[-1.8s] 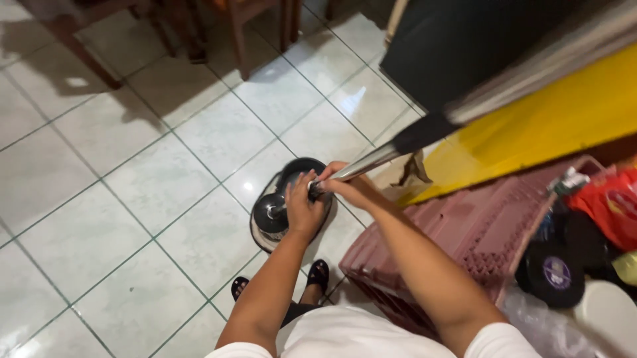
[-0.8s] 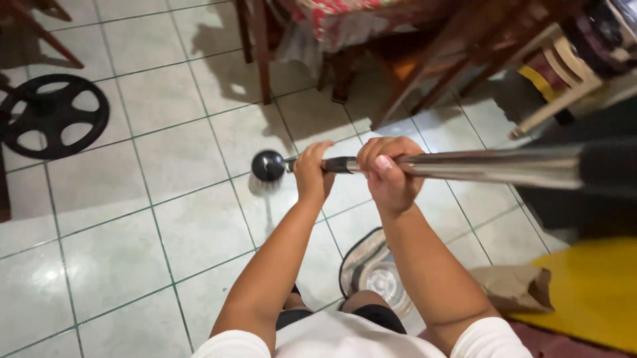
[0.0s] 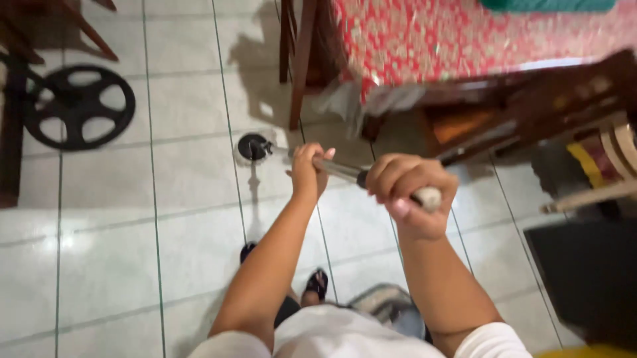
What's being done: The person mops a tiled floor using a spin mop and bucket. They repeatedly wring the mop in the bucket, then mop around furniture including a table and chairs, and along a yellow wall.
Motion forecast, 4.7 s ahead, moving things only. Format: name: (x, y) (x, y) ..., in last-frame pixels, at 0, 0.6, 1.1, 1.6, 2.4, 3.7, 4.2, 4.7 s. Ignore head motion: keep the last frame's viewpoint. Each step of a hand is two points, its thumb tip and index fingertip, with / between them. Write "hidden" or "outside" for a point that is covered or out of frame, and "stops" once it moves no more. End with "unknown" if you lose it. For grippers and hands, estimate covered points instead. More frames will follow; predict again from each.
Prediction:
spin mop with steel handle: (307, 159) (243, 17) (204, 31) (173, 64) (227, 98) (159, 25) (210, 40) (230, 120)
left hand: (335, 153)/(323, 159) (293, 52)/(279, 60) (239, 78)/(237, 69) (219, 99)/(207, 97) (282, 115)/(266, 130) (201, 71)/(191, 62) (251, 85)/(242, 73) (272, 131)/(266, 141)
right hand: (393, 213)/(398, 211) (294, 0)/(291, 26) (217, 44)/(220, 55) (203, 84)/(208, 98) (288, 153)/(294, 163) (161, 56)/(172, 68) (206, 59)/(207, 78) (207, 123)/(221, 155)

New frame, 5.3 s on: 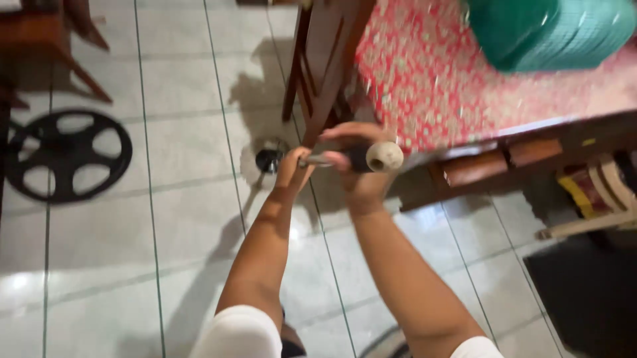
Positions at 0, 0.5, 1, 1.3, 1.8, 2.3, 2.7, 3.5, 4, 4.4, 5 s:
spin mop with steel handle: (299, 159) (307, 118) (303, 82) (318, 62) (311, 65) (247, 131) (187, 170) (303, 139) (332, 155) (369, 237) (358, 205)
wooden chair draped with a yellow cloth: (323, 60) (323, 60) (323, 60) (321, 19) (312, 26) (233, 75) (133, 99) (230, 79) stops
left hand: (317, 161)/(312, 150) (316, 138)/(309, 139) (316, 80)/(311, 83) (332, 66)/(323, 72) (326, 55)/(312, 71) (263, 118)/(260, 136) (199, 150)/(198, 167) (328, 144)/(319, 155) (355, 171)/(350, 166) (381, 249)/(387, 239) (365, 222)/(369, 218)
right hand: (328, 150)/(340, 134) (302, 31)/(310, 65) outside/(369, 5) outside/(331, 12) outside/(329, 17) (235, 65)/(236, 75) (142, 88)/(136, 88) (374, 120)/(368, 124) (389, 194)/(380, 206) (452, 302)/(451, 314) (467, 299)/(462, 307)

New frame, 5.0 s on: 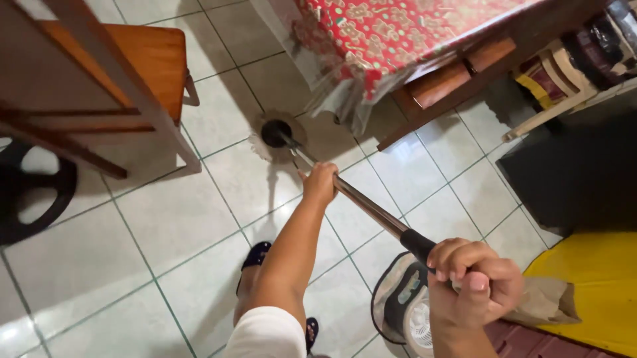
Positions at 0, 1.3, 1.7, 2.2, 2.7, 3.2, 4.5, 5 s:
spin mop with steel handle: (320, 172) (288, 97) (278, 88) (273, 76) (256, 72) (298, 88) (285, 93) (312, 152)
left hand: (332, 184)/(336, 179) (312, 132)/(309, 133) (306, 128)/(302, 130) (291, 118)/(291, 124) (281, 114)/(280, 115) (317, 132)/(316, 135) (306, 134)/(305, 129) (325, 181)/(327, 181)
right hand: (473, 275)/(464, 280) (270, 147)/(269, 162) (263, 138)/(264, 152) (240, 130)/(247, 144) (240, 138)/(249, 155) (281, 137)/(286, 155) (293, 164)/(294, 178) (318, 246)/(319, 260)

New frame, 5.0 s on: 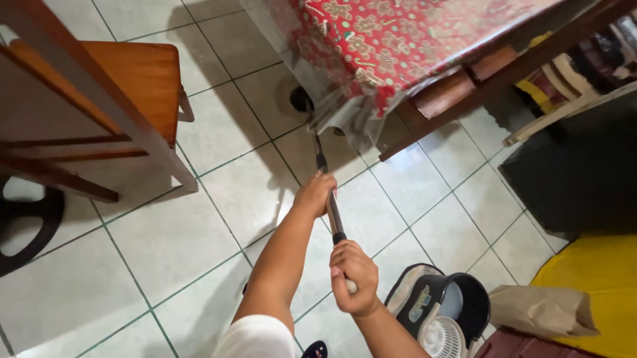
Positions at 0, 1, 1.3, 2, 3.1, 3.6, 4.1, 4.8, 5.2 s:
spin mop with steel handle: (322, 165) (264, 81) (265, 102) (310, 191) (284, 102) (271, 148) (253, 255) (362, 322) (250, 205)
left hand: (333, 192)/(334, 191) (289, 117)/(282, 117) (290, 135)/(285, 134) (325, 213)/(327, 215) (274, 146)/(283, 142) (262, 214)/(269, 190) (276, 311)/(262, 291) (357, 294)/(343, 296) (277, 226)/(269, 232)
right hand: (336, 264)/(337, 277) (281, 162)/(284, 167) (284, 184)/(288, 193) (320, 337)/(323, 334) (249, 191)/(251, 182) (232, 267)/(237, 266) outside outside outside

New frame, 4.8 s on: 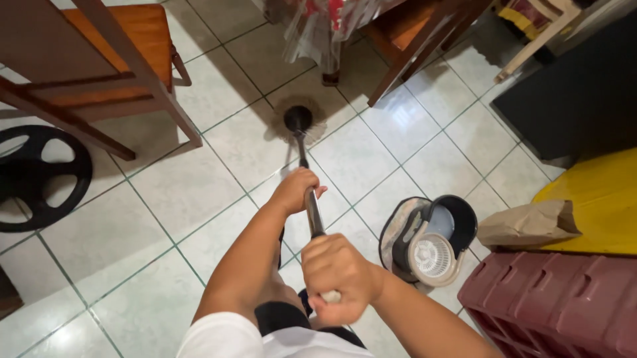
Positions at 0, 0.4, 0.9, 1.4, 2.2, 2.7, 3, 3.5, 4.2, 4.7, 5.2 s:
spin mop with steel handle: (306, 174) (226, 119) (249, 77) (326, 118) (329, 88) (378, 117) (380, 115) (281, 82) (362, 126) (451, 171) (336, 250)
left hand: (323, 192)/(312, 195) (257, 153)/(252, 159) (279, 114)/(280, 112) (345, 153)/(337, 158) (334, 126)/(326, 125) (387, 155)/(375, 158) (386, 155)/(378, 158) (297, 121)/(291, 128) (369, 149)/(363, 159) (452, 186)/(443, 192) (351, 236)/(348, 243)
right hand: (303, 301)/(317, 303) (245, 197)/(254, 203) (264, 127)/(276, 138) (353, 167)/(361, 183) (346, 147)/(342, 160) (429, 157)/(423, 177) (417, 162)/(412, 177) (307, 138)/(312, 147) (470, 160)/(476, 172) (592, 250)/(581, 260) outside

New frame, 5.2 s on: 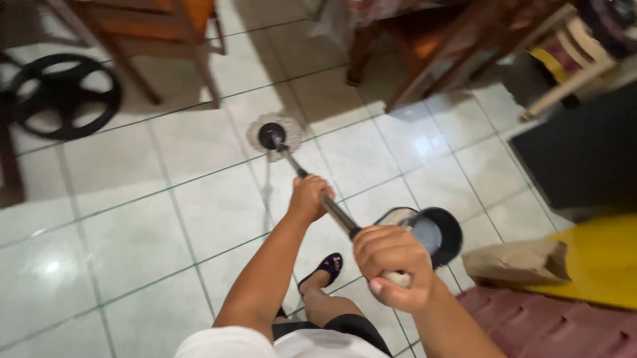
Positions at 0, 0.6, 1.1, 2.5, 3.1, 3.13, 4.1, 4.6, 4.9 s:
spin mop with steel handle: (305, 177) (164, 280) (301, 222) (312, 235) outside outside outside outside outside
left hand: (332, 193)/(328, 198) (214, 249)/(203, 260) (329, 211)/(319, 212) (347, 225)/(339, 228) (223, 314)/(215, 327) (228, 315)/(220, 327) (278, 291)/(273, 296) (277, 352)/outside outside
right hand: (369, 279)/(374, 284) (257, 313)/(270, 322) (428, 287)/(430, 302) (530, 275)/(506, 291) outside outside (429, 329)/(423, 333) outside outside

